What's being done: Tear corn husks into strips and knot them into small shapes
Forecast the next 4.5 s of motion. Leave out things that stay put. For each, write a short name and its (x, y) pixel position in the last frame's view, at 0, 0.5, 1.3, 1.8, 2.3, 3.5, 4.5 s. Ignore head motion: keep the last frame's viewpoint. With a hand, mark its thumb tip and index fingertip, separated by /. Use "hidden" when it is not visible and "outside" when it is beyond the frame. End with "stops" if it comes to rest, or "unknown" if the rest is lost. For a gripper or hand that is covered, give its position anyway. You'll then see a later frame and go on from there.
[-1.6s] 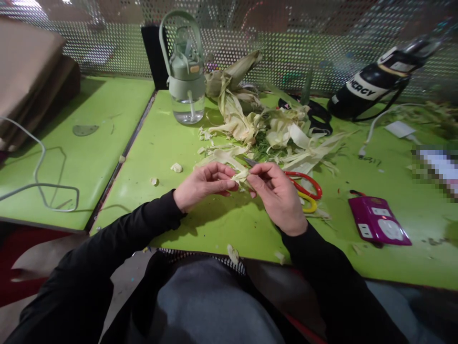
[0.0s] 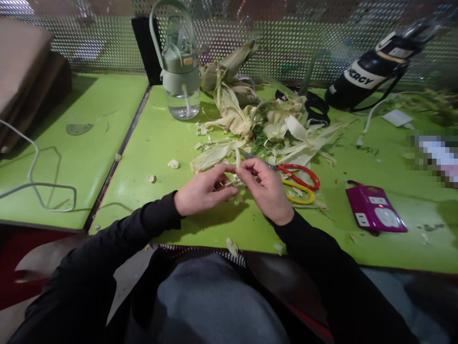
knotted pale corn husk strips: (237, 175) (236, 183) (234, 176) (232, 176) (233, 182) (231, 175) (227, 168)
left hand: (238, 189)/(238, 174) (244, 186)/(236, 182) (238, 182)/(230, 176) (242, 186)/(233, 178) (240, 190)/(235, 187) (227, 170)/(238, 174) (234, 171)/(232, 165)
right hand: (235, 168)/(239, 175) (235, 176)/(243, 173) (236, 180)/(243, 187) (242, 178)/(244, 175) (240, 176)/(241, 182) (259, 160)/(263, 171) (232, 170)/(236, 182)

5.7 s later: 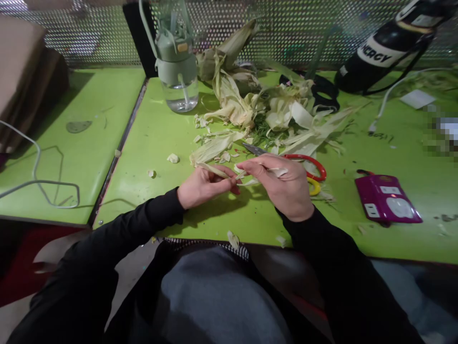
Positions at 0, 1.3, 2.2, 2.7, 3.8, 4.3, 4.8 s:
knotted pale corn husk strips: (237, 179) (234, 172) (231, 161) (236, 171) (236, 180) (238, 188) (240, 186)
left hand: (241, 187)/(236, 183) (239, 175)/(230, 174) (236, 162)/(231, 158) (242, 171)/(239, 173) (239, 186)/(240, 188) (245, 188)/(250, 196) (236, 177)/(247, 187)
right hand: (242, 161)/(239, 169) (240, 174)/(239, 172) (248, 181)/(255, 170) (235, 184)/(239, 199) (237, 164)/(239, 176) (232, 165)/(239, 174) unknown

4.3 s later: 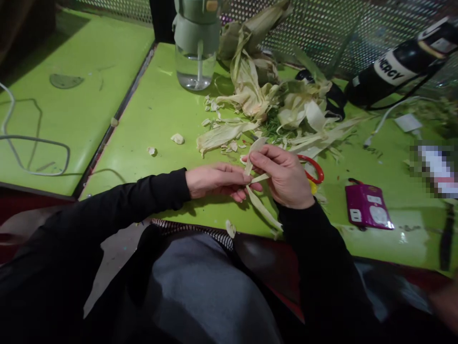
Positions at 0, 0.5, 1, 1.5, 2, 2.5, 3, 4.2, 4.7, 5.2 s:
knotted pale corn husk strips: (248, 178) (249, 176) (253, 178) (256, 174) (250, 159) (248, 156) (248, 160) (241, 168) (241, 167) (245, 158)
left hand: (255, 179)/(259, 188) (246, 166)/(257, 178) (260, 182)/(258, 180) (261, 177)/(259, 179) (255, 161)/(245, 159) (255, 160)/(242, 143) (253, 160)/(251, 156) (254, 176)/(245, 169) (252, 174)/(247, 168) (248, 160)/(237, 148)

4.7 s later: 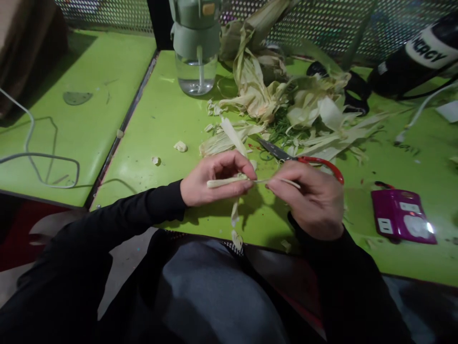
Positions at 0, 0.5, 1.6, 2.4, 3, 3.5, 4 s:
knotted pale corn husk strips: (243, 178) (248, 168) (246, 167) (249, 171) (248, 179) (251, 163) (243, 161)
left hand: (255, 187)/(250, 180) (251, 170)/(240, 156) (251, 158)/(241, 164) (260, 178)/(248, 166) (252, 190)/(240, 179) (239, 159)/(244, 157) (239, 142)/(248, 158)
right hand: (265, 179)/(271, 189) (253, 169)/(260, 170) (247, 166)/(248, 166) (253, 164)/(253, 166) (252, 168)/(250, 169) (260, 157)/(255, 163) (243, 164)/(247, 163)

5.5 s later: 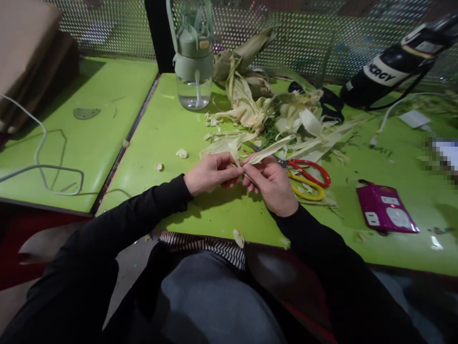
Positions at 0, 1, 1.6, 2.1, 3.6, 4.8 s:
left hand: (246, 171)/(241, 171) (240, 156)/(238, 158) (239, 162)/(248, 160) (248, 165)/(247, 162) (239, 169)/(242, 165) (235, 161)/(238, 162)

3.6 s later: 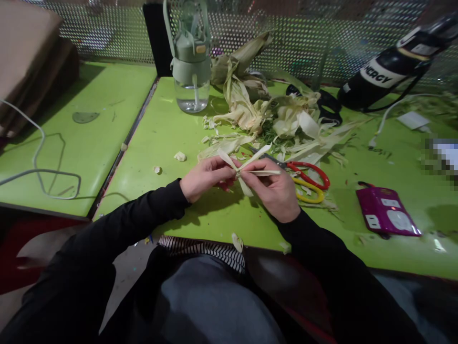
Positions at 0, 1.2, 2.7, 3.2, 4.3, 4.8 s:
left hand: (237, 172)/(240, 168) (233, 164)/(236, 164) (239, 176)/(235, 175) (240, 180)/(235, 179) (242, 185)/(238, 184) (247, 174)/(242, 183)
right hand: (240, 173)/(244, 174) (241, 176)/(236, 173) (241, 178)/(243, 178) (241, 176)/(239, 177) (238, 176)/(239, 165) (241, 176)/(240, 175)

